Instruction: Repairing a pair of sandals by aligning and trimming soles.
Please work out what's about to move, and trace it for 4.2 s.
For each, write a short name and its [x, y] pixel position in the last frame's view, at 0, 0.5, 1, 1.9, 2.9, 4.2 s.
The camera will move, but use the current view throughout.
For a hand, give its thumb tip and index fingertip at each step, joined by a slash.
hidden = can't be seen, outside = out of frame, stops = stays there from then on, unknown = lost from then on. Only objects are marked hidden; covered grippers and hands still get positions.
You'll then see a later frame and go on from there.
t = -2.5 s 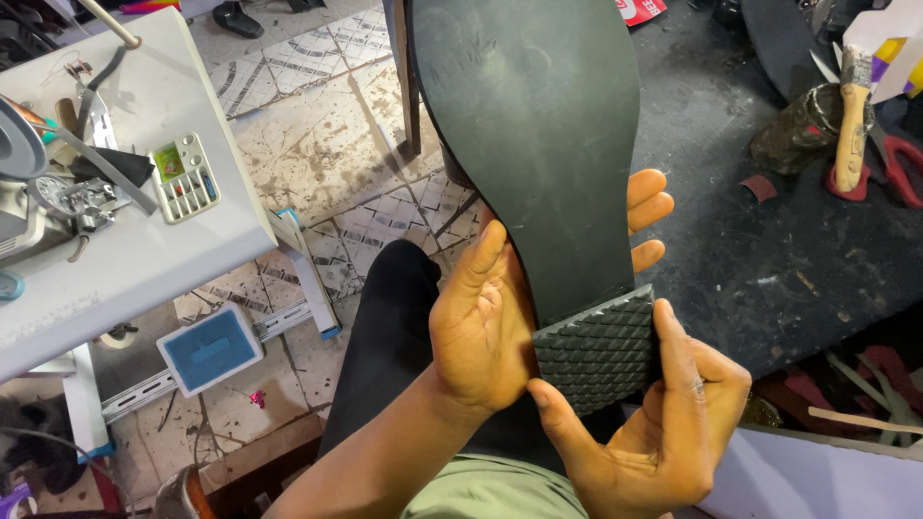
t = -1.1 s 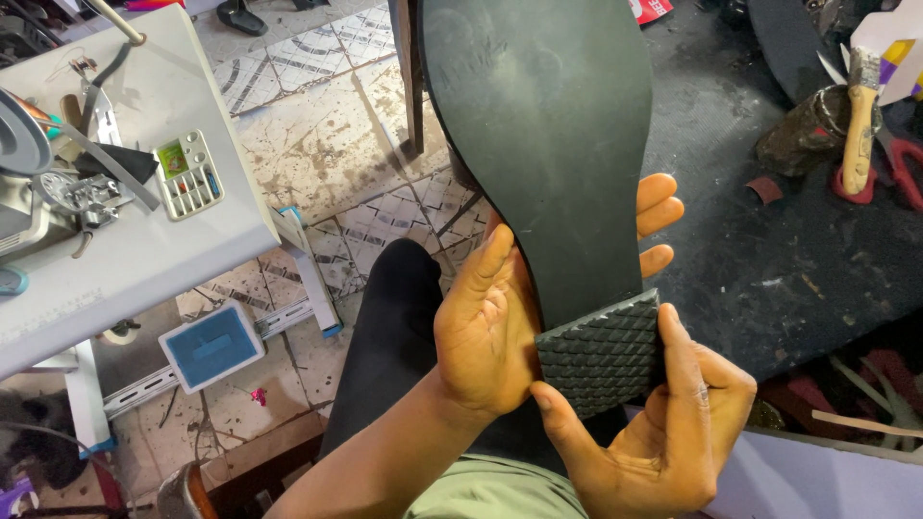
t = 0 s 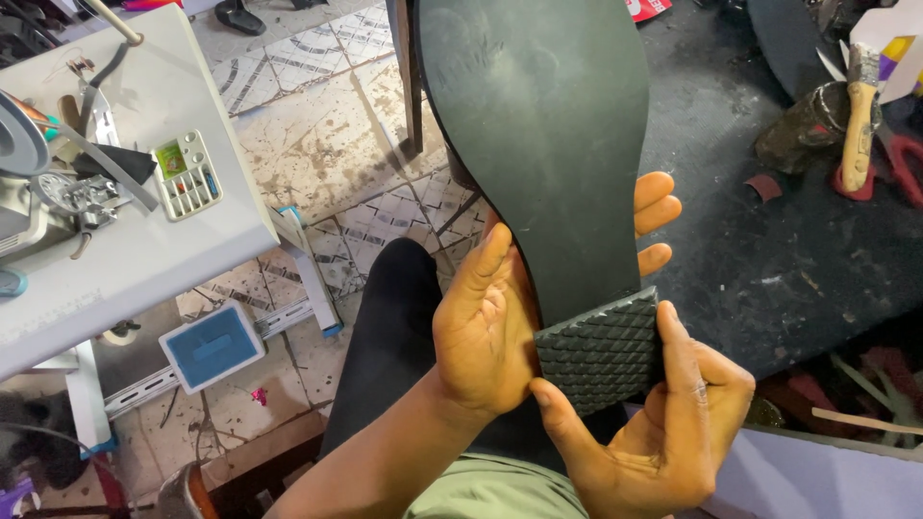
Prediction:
black-soled slide sandal: [560, 180] [559, 182] [559, 181] [554, 181] [547, 182] [530, 188]
textured black rubber heel piece: [600, 352] [599, 353] [599, 351] [594, 349] [589, 349] [556, 331]
left hand: [496, 213]/[620, 167] [499, 212]/[619, 168] [498, 211]/[618, 169] [493, 213]/[612, 168] [486, 216]/[604, 184] [467, 189]/[580, 168]
right hand: [530, 382]/[662, 312] [531, 382]/[665, 311] [530, 381]/[662, 310] [531, 376]/[657, 307] [526, 380]/[649, 307] [584, 343]/[573, 324]

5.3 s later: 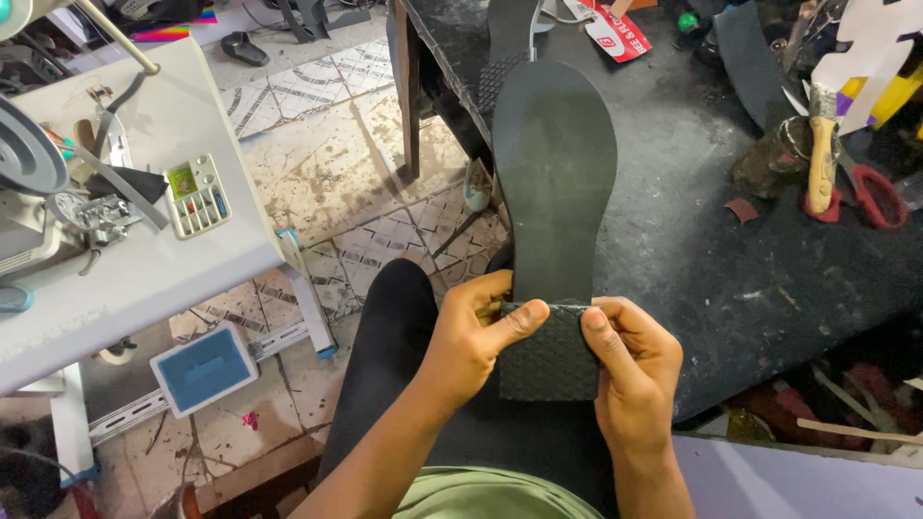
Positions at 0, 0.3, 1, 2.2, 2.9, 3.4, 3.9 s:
black-soled slide sandal: [554, 228] [548, 243] [574, 226] [545, 246] [627, 166] [645, 16] [628, 19]
black-soled slide sandal: [511, 40] [511, 40] [511, 40] [511, 40] [511, 40] [511, 40] [532, 33]
textured black rubber heel piece: [549, 352] [546, 352] [554, 347] [549, 341] [596, 275] [615, 101] [606, 100]
left hand: [542, 305]/[541, 312] [528, 297]/[512, 318] [504, 289]/[501, 338] [505, 286]/[505, 336] [479, 199]/[511, 235] [500, 84]/[459, 82] [524, 95]/[487, 72]
right hand: [595, 316]/[574, 313] [596, 313]/[578, 313] [610, 317]/[579, 315] [620, 293]/[567, 301] [626, 263]/[617, 277] [640, 79]/[640, 105] [625, 87]/[613, 92]

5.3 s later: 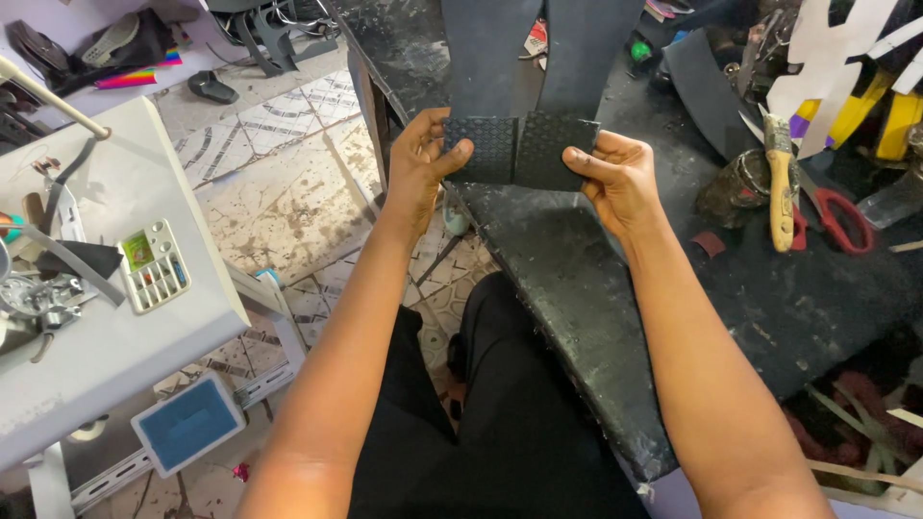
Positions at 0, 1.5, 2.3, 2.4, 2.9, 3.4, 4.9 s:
black-soled slide sandal: [575, 69] [570, 56] [595, 51] [595, 49] [563, 52] [475, 102] [592, 77]
black-soled slide sandal: [485, 75] [477, 66] [489, 106] [481, 99] [470, 96] hidden [463, 108]
textured black rubber heel piece: [555, 151] [557, 153] [565, 147] [561, 146] [539, 163] [497, 216] [565, 177]
left hand: [471, 144]/[454, 110] [464, 144]/[449, 118] [472, 170]/[447, 144] [470, 167]/[442, 140] [464, 150]/[439, 126] [449, 159]/[461, 189] [465, 154]/[426, 140]
right hand: [567, 151]/[564, 135] [570, 145]/[567, 140] [588, 135]/[578, 131] [587, 145]/[578, 134] [557, 164]/[554, 145] [516, 198]/[501, 185] [614, 136]/[607, 174]

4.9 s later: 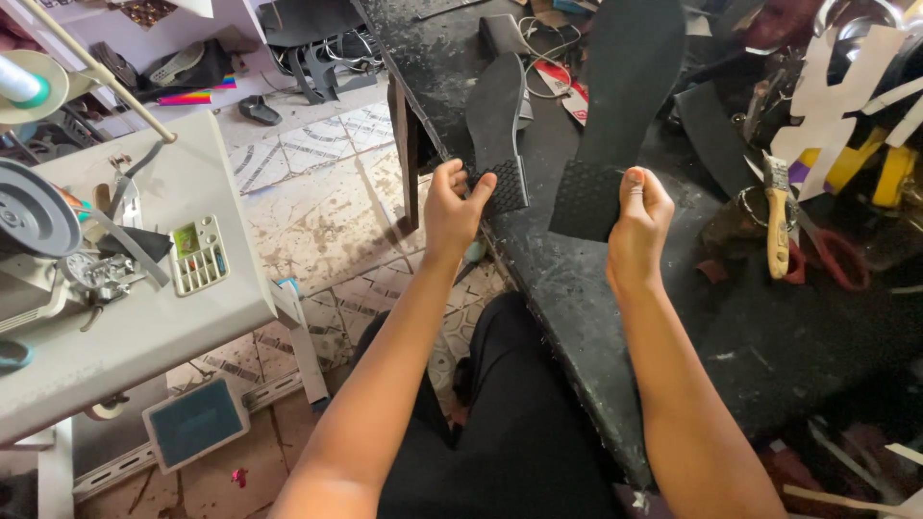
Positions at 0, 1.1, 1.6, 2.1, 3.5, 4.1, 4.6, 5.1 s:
black-soled slide sandal: [617, 112] [601, 107] [613, 106] [612, 106] [592, 103] [562, 100] [555, 115] [551, 120]
black-soled slide sandal: [498, 133] [508, 108] [519, 102] [516, 102] [502, 95] [512, 100] [503, 116] [504, 117]
textured black rubber heel piece: [587, 202] [577, 206] [582, 202] [584, 203] [552, 211] [531, 224] [523, 250] [522, 254]
left hand: [493, 176]/[458, 162] [501, 185]/[502, 162] [506, 184]/[505, 162] [504, 182]/[503, 157] [511, 197]/[487, 148] [517, 231]/[501, 158] [502, 222]/[502, 169] [502, 221]/[500, 170]
right hand: [635, 167]/[627, 201] [616, 169]/[599, 164] [638, 162]/[612, 164] [637, 163]/[610, 159] [570, 183]/[580, 149] [528, 226]/[552, 147] [523, 232]/[552, 156] [525, 231]/[550, 160]

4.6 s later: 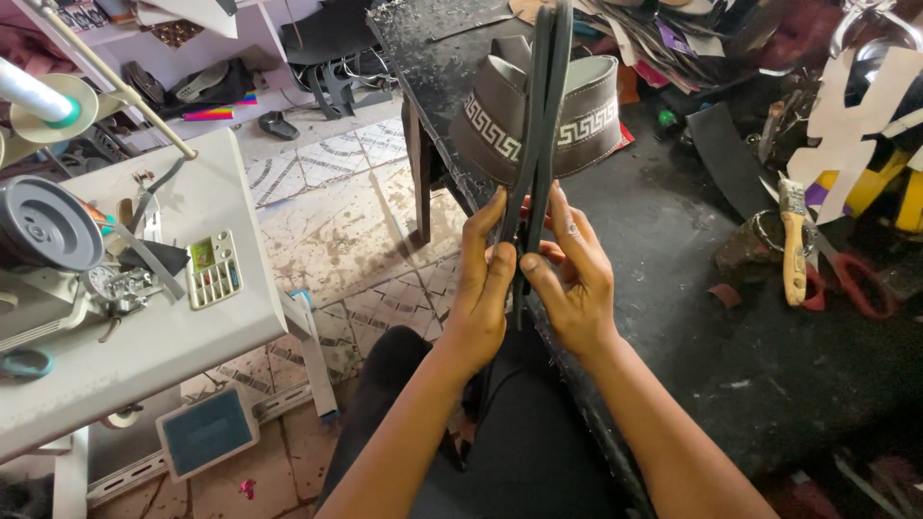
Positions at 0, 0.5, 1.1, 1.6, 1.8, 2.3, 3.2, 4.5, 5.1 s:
black-soled slide sandal: [560, 141] [556, 145] [552, 153] [549, 169] [551, 170] [559, 179] [659, 176] [630, 175] [602, 166]
black-soled slide sandal: [508, 141] [508, 142] [506, 151] [506, 162] [507, 163] [493, 178] [513, 221] [538, 159] [539, 150]
textured black rubber heel piece: [526, 274] [526, 278] [525, 286] [534, 296] [535, 297] [555, 276] [622, 245] [602, 251] [583, 258]
left hand: [506, 246]/[506, 193] [506, 245]/[504, 193] [506, 248]/[503, 194] [505, 241]/[504, 185] [505, 241]/[505, 187] [472, 228]/[486, 183] [468, 234]/[516, 217] [530, 193]/[503, 165] [568, 208]/[560, 238]
right hand: [526, 256]/[557, 181] [529, 255]/[555, 185] [528, 255]/[551, 186] [542, 245]/[553, 184] [542, 243]/[554, 185] [581, 213]/[565, 164] [628, 198]/[642, 174] [655, 185]/[650, 231] [627, 187]/[612, 227]

